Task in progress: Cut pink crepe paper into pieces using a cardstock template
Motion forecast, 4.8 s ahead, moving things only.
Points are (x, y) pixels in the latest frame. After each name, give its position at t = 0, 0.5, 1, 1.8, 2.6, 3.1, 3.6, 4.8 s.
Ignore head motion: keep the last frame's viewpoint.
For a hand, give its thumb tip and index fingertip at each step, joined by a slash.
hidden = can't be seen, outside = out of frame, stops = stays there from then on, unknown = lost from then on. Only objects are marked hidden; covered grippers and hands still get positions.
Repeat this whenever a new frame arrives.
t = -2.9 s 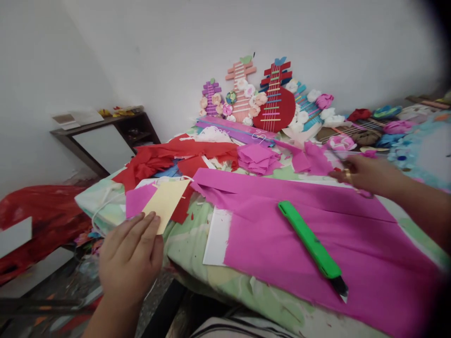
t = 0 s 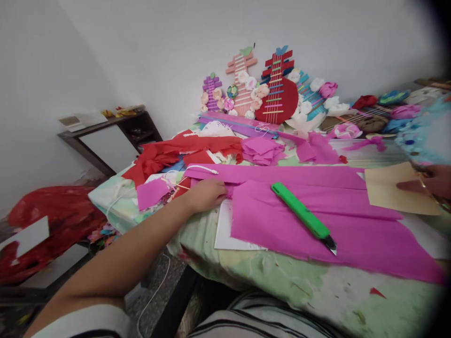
gold-handled scissors: hidden hidden (290, 158) (243, 162) (238, 157) (228, 189) (293, 188) (290, 211)
green utility knife: (303, 215) (303, 215) (303, 215) (303, 215) (303, 215) (303, 215) (303, 215) (288, 225)
large pink crepe paper sheet: (317, 216) (318, 215) (317, 215) (287, 225) (283, 216) (291, 220) (299, 222) (301, 220)
left hand: (226, 196)/(225, 198) (222, 191)/(220, 192) (237, 219)/(224, 198) (227, 212)/(227, 194) (225, 227)/(226, 223) (226, 238)/(222, 241) (216, 195)/(216, 181) (211, 163)/(212, 163)

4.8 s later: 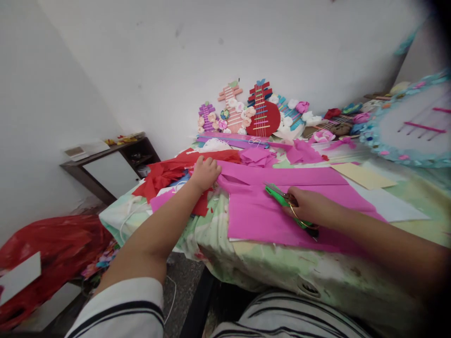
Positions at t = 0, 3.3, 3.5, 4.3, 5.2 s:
gold-handled scissors: (289, 201) hidden (242, 168) (234, 188) (236, 187)
left hand: (216, 171)/(217, 172) (257, 258)/(244, 227) (257, 257)/(245, 227) (259, 257)/(245, 228) (266, 266)/(246, 230)

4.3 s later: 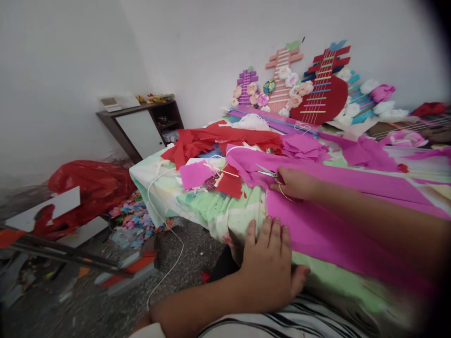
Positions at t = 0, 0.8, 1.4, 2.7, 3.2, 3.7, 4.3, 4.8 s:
gold-handled scissors: (276, 177) (278, 176) (290, 182) (278, 162) (287, 164) (383, 205) outside hidden
cream cardstock template: outside outside outside outside outside outside outside (448, 187)
left hand: (308, 269)/(289, 229) (315, 281)/(289, 231) (318, 288)/(300, 240) (307, 279)/(294, 239) (302, 277)/(294, 240) (322, 299)/(322, 267) (263, 197)/(252, 192) (241, 197)/(232, 196)
right hand: (271, 187)/(280, 184) (275, 187)/(280, 180) (288, 196)/(292, 186) (276, 173)/(280, 168) (281, 168)/(285, 164) (377, 209)/(384, 202) outside outside

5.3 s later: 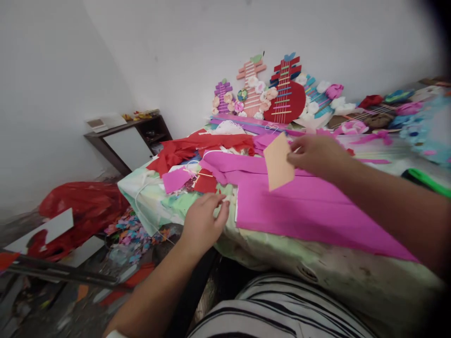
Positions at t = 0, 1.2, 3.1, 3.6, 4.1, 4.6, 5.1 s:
cream cardstock template: (279, 161) (280, 160) (238, 160) (249, 176) (263, 198) (258, 205) (272, 190)
left hand: (228, 203)/(227, 197) (250, 219)/(247, 210) (233, 222)/(238, 218) (245, 227)/(242, 217) (246, 236)/(245, 227) (242, 234)/(239, 232) (239, 232)/(242, 226)
right hand: (293, 155)/(292, 153) (279, 150)/(280, 138) (224, 151)/(229, 154) unknown

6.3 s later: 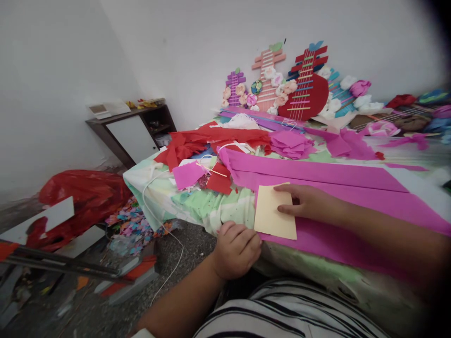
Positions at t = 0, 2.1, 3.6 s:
left hand: (257, 243)/(259, 240) (271, 242)/(272, 229) (269, 235)/(265, 225)
right hand: (280, 207)/(274, 189) (273, 214)/(266, 199) (264, 204)/(267, 186)

